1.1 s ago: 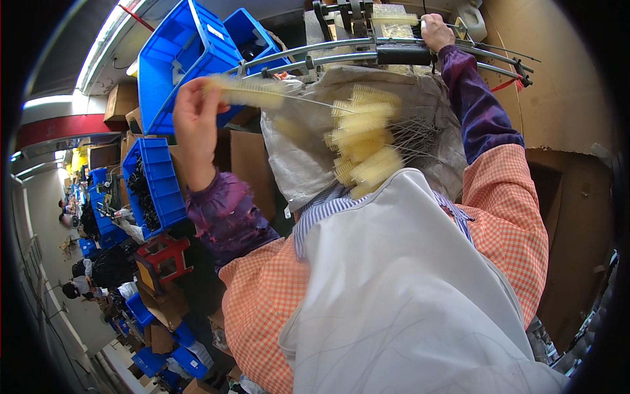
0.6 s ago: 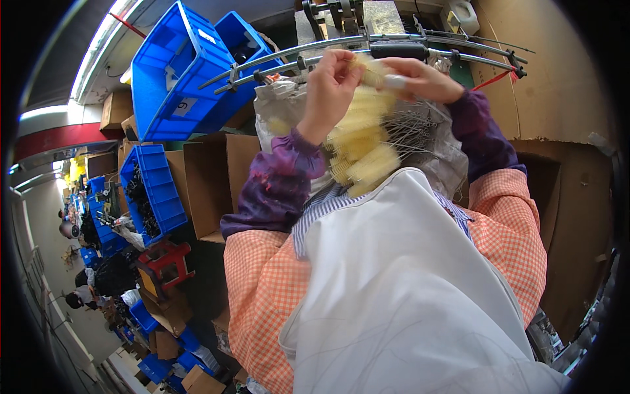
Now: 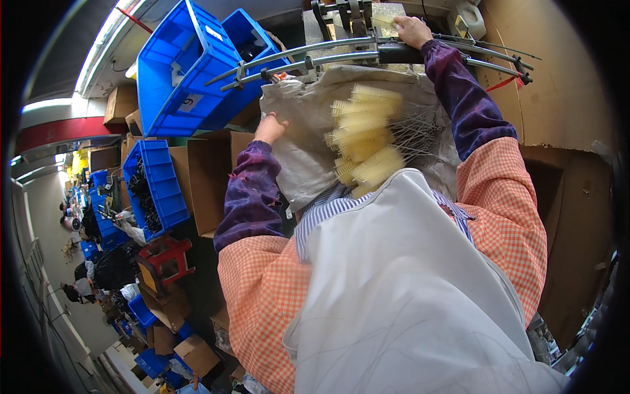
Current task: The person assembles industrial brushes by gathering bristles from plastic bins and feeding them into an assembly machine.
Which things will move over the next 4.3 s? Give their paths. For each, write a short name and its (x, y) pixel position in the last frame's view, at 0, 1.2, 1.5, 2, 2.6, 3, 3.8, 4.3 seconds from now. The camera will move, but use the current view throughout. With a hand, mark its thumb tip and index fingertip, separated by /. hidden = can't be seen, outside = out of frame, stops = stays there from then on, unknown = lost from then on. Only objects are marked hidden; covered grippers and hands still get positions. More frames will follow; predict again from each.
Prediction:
yellow bristle brush with wire stem: (388, 21) (344, 19) (350, 19) (397, 18) (378, 108) stops
yellow bristle brush with wire stem: (286, 126) (290, 120) (269, 120) (257, 111) (386, 38) (387, 21) (391, 18) (343, 18)
sliding metal carriage with black grip: (402, 53) (347, 56) (354, 55) (405, 53) (405, 54) (405, 54) (403, 52) (341, 55)
left hand: (289, 122)/(274, 114) (279, 116)/(276, 116) (254, 115)/(251, 119) (227, 118)/(234, 109) (333, 100)/(312, 71) (296, 127)/(278, 113) (288, 121)/(278, 115) (280, 105)/(276, 105)
right hand: (395, 24)/(393, 19) (375, 27)/(376, 21) (381, 27)/(381, 22) (425, 23)/(424, 16) (399, 46)/(393, 40) (395, 22)/(396, 19) (416, 25)/(420, 16) (370, 25)/(371, 20)

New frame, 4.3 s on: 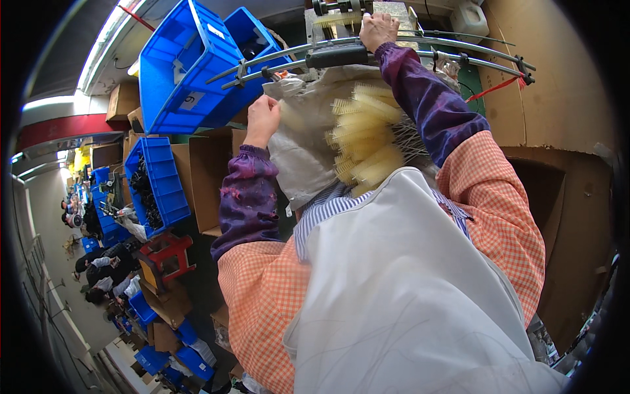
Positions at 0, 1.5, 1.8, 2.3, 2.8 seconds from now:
yellow bristle brush with wire stem: (340, 19) (375, 75) stops
yellow bristle brush with wire stem: (289, 115) (386, 22) (379, 21) (380, 15) (375, 19)
sliding metal carriage with black grip: (337, 55) (397, 53) (397, 53) (397, 53) (384, 53)
left hand: (277, 105)/(273, 105) (310, 105)/(295, 97) (308, 133)/(296, 124) (316, 144)/(308, 137) (316, 143)/(309, 138)
right hand: (366, 25)/(368, 20) (392, 29)/(392, 23) (387, 24)/(385, 21) (394, 20)/(388, 13) (402, 27)/(404, 20)

